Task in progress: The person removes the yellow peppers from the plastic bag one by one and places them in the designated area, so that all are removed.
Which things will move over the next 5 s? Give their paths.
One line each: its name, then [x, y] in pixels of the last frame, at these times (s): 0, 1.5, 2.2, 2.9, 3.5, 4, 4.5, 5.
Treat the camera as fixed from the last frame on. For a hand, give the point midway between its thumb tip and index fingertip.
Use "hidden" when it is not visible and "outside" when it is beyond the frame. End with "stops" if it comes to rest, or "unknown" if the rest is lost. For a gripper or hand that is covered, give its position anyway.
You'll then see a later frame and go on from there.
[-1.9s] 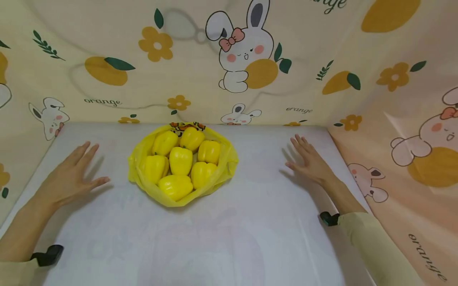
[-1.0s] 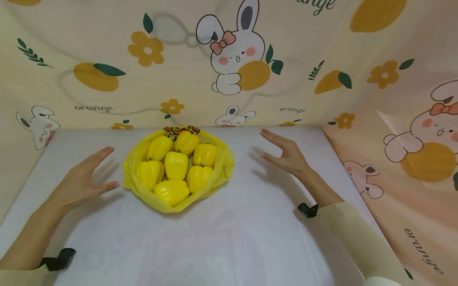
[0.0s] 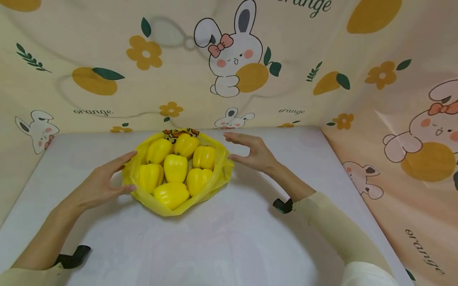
yellow bell pepper: [204, 157] [203, 157] [203, 157] [203, 157] [207, 150] [218, 142] [228, 140] [239, 140]
left hand: [142, 170] [151, 171] stops
right hand: [231, 147] [210, 155] [206, 155] [205, 155] [210, 149] [220, 140] [231, 136] [243, 135]

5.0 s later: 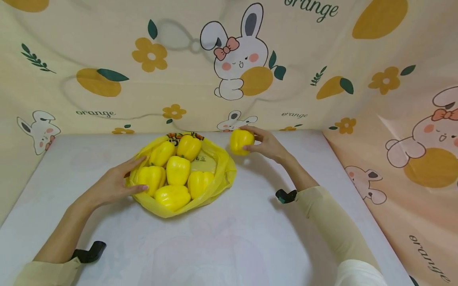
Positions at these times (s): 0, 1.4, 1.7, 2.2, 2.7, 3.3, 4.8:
yellow bell pepper: [242, 142] [259, 141] [260, 138] stops
right hand: [246, 138] [261, 137] [264, 133] [268, 131] [269, 127] [263, 130] [222, 157]

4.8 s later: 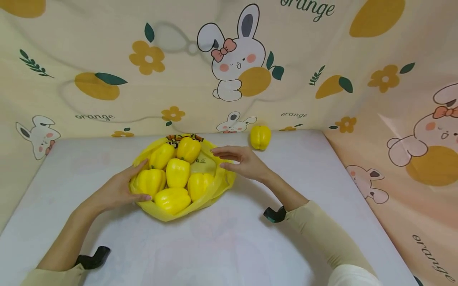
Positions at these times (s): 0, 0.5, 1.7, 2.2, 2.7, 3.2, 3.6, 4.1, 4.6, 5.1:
yellow bell pepper: [200, 186] [200, 186] [200, 187] [200, 186] [205, 178] [216, 165] [228, 158] [242, 150] [254, 143] [268, 135]
right hand: [221, 158] [209, 164] [202, 186] [202, 186] [206, 177] [218, 163] [230, 156] [245, 149] [257, 141] [272, 133]

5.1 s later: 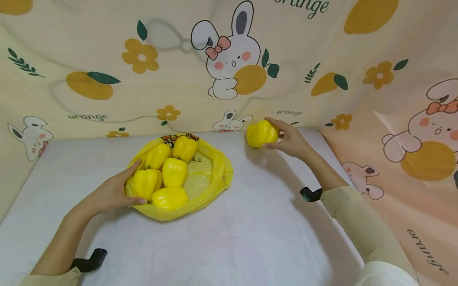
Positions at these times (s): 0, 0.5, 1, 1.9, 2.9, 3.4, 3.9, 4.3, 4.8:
yellow bell pepper: [264, 133] [273, 131] [276, 129] [274, 136] stops
right hand: [268, 131] [277, 128] [280, 127] [277, 133] [278, 131] [280, 130] [278, 126] [265, 125] [249, 126]

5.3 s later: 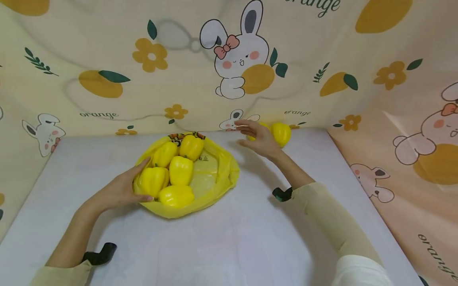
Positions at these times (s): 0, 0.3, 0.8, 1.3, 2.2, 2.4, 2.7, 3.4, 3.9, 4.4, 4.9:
yellow bell pepper: [191, 148] [191, 148] [191, 148] [191, 148] [191, 147] [191, 146] [191, 146] [194, 146] [198, 143] [209, 139] [224, 136]
right hand: [240, 132] [231, 136] [216, 142] [205, 146] [199, 147] [198, 147] [198, 146] [200, 145] [204, 141] [215, 138] [230, 135]

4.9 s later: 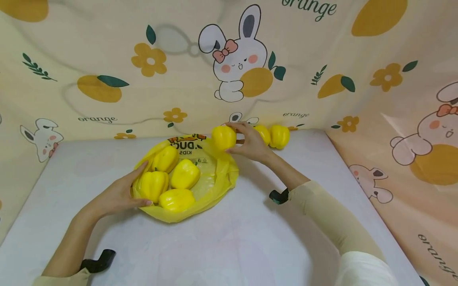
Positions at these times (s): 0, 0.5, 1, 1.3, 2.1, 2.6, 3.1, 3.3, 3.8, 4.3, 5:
yellow bell pepper: [223, 138] [244, 134] [262, 128] [273, 127] [293, 126] [300, 129] [300, 134] stops
right hand: [230, 137] [250, 133] [269, 128] [280, 126] [300, 125] [308, 127] [306, 131] [304, 133] [304, 134] [304, 133] [301, 130]

